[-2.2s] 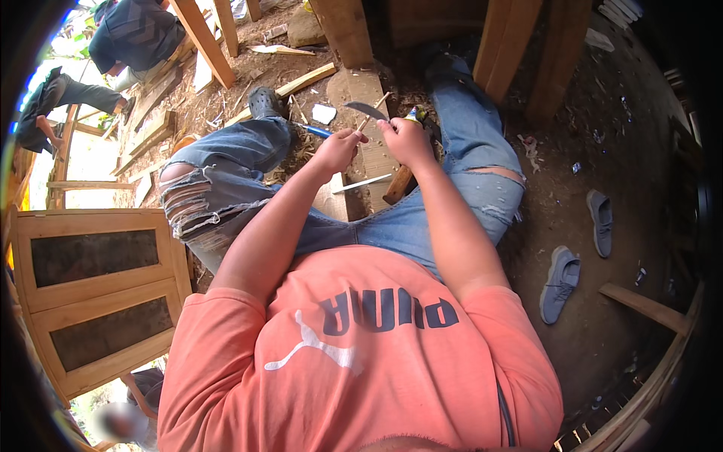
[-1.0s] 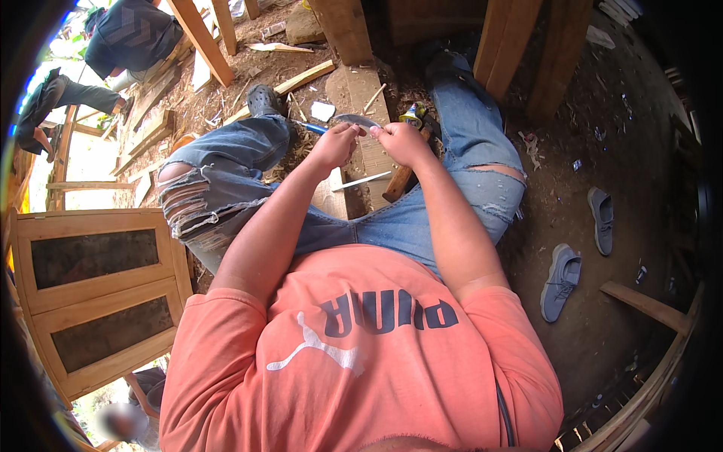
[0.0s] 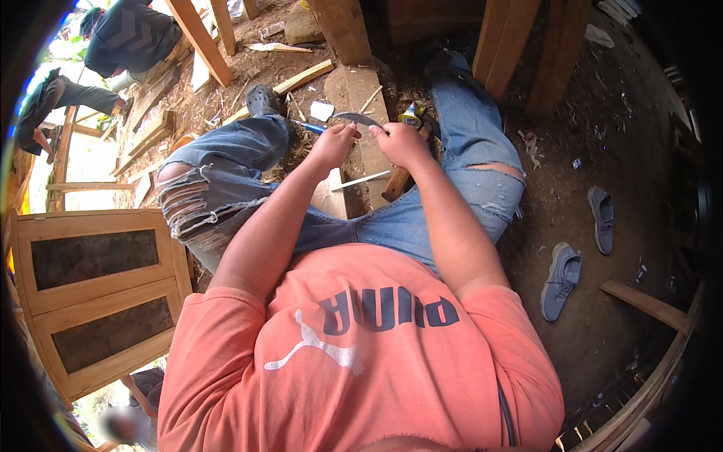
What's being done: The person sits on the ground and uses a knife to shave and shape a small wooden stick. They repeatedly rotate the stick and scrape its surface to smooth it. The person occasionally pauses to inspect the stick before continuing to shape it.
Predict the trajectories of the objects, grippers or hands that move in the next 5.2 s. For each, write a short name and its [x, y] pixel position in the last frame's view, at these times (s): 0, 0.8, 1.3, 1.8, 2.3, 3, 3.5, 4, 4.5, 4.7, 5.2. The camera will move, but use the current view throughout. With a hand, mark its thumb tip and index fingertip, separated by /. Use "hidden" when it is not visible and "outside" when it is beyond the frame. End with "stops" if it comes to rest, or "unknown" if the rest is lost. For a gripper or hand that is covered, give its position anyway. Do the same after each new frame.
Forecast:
curved knife: [361, 120] [361, 121] [364, 119] [407, 92] [359, 106] [304, 138] [345, 137] [408, 117] [432, 88] [437, 98] [437, 99]
thin wooden stick: [361, 111] [360, 114] [362, 113] [337, 117] [360, 97] [293, 111] [303, 113] [313, 114] [364, 125] [373, 128] [379, 137]
left hand: [354, 126]/[359, 141] [353, 127]/[358, 141] [354, 126]/[361, 139] [330, 135]/[334, 141] [353, 122]/[360, 127] [286, 154]/[306, 154] [288, 159]/[298, 138] [308, 159]/[303, 137] [330, 148]/[337, 136] [337, 142]/[343, 140] [350, 153]/[351, 150]
right hand: [372, 128]/[385, 140] [370, 127]/[386, 139] [372, 125]/[392, 136] [415, 103]/[421, 117] [373, 123]/[383, 127] [322, 147]/[344, 142] [348, 153]/[376, 158] [411, 141]/[416, 140] [427, 107]/[416, 119] [431, 109]/[416, 119] [420, 116]/[415, 120]

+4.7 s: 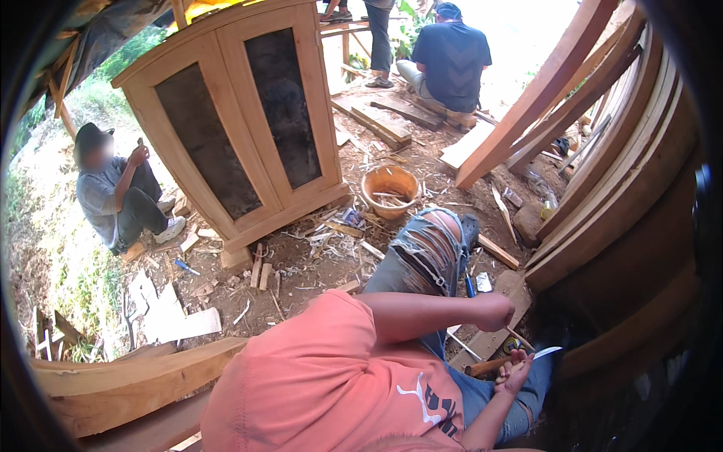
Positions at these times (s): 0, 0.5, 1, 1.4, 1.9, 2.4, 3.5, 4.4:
curved knife: [542, 353] [540, 352] [542, 353] [539, 351] [543, 355] [546, 360] [502, 332] [482, 327]
thin wooden stick: [517, 337] [504, 340] [503, 342] [500, 345] [502, 347] [507, 350] [469, 333] [481, 328]
left hand: [498, 322]/[498, 324] [483, 330]/[484, 328] [477, 329]/[480, 326] [473, 335]/[475, 332] [478, 341]/[478, 335] [488, 342]/[493, 344] [459, 319]/[459, 313] [471, 324]/[466, 328]
right hand: [534, 354]/[521, 351] [524, 351]/[518, 350] [525, 352]/[520, 353] [521, 352]/[517, 353] [525, 353]/[521, 354] [530, 356]/[524, 357] [500, 343]/[491, 350] [485, 337]/[478, 350]

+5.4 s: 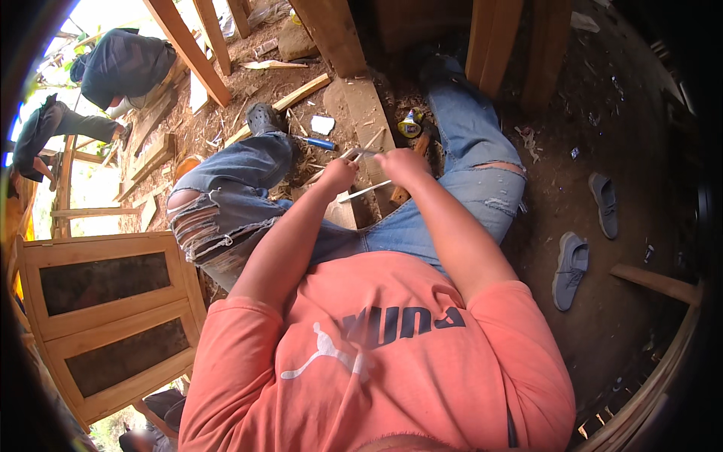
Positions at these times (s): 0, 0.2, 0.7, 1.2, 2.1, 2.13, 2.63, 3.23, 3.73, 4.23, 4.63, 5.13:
curved knife: [366, 151] [367, 147] [361, 151] [394, 136] [368, 145] [357, 151] [382, 135] [367, 142] [366, 142] [369, 140] [376, 136] [377, 136]
left hand: [358, 164]/[355, 171] [354, 161]/[351, 169] [357, 162]/[354, 172] [360, 158]/[355, 169] [348, 157]/[343, 159] stops
right hand: [376, 157]/[392, 166] [379, 151]/[394, 161] [373, 157]/[387, 163] [394, 144]/[398, 149] [378, 153]/[386, 159] [376, 154]/[383, 160] [385, 145]/[394, 155] [377, 148]/[387, 158] [376, 149]/[387, 158] [376, 149]/[386, 157] [378, 147]/[388, 156] [381, 145]/[392, 157]

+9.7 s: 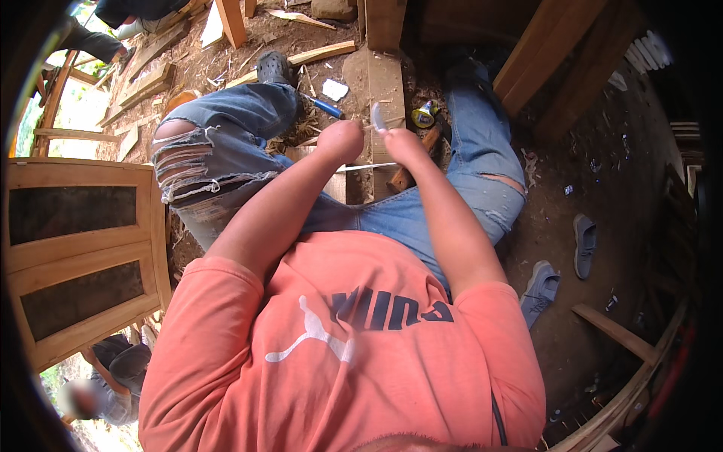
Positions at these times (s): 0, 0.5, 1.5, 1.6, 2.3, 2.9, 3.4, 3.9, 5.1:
curved knife: [377, 120] [375, 121] [401, 118] [401, 122] [413, 120] [391, 131] [391, 119] [394, 115] [379, 116]
right hand: [382, 130]/[387, 141] [384, 130]/[388, 139] [402, 126]/[407, 136] [401, 128]/[407, 138] [417, 129]/[423, 137] [387, 132]/[396, 142] [396, 127]/[406, 141] [403, 126]/[410, 138] [385, 126]/[395, 140]

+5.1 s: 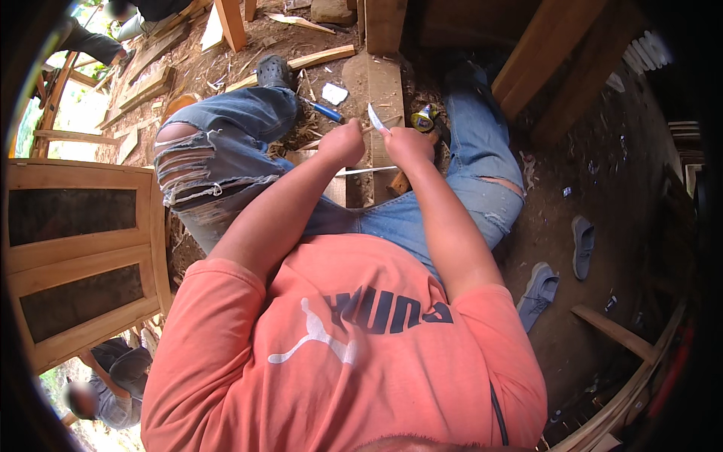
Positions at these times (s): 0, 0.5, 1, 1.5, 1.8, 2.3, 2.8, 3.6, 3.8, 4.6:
curved knife: [377, 120] [399, 119] [386, 117] [375, 121] [413, 120] [418, 100] [404, 100] [408, 100] [397, 103] [368, 125]
thin wooden stick: [371, 128] [374, 127] [374, 127] [373, 129] [378, 125] [400, 107] [384, 109] [375, 114] [374, 130] [377, 124]
left hand: [354, 139]/[352, 134] [356, 139]/[354, 134] [355, 138]/[353, 134] [355, 140]/[353, 135] [355, 140]/[353, 134] [386, 129]/[378, 125] [380, 107]/[378, 102] [354, 106]/[352, 107] [356, 135]/[356, 140] [366, 136]/[364, 144]
right hand: [384, 130]/[393, 143] [400, 129]/[409, 140] [391, 128]/[400, 138] [384, 128]/[393, 139] [413, 127]/[421, 138] [394, 114]/[393, 114] [392, 121]/[386, 113] [401, 122]/[407, 120] [396, 123]/[403, 116] [377, 136]/[385, 146]

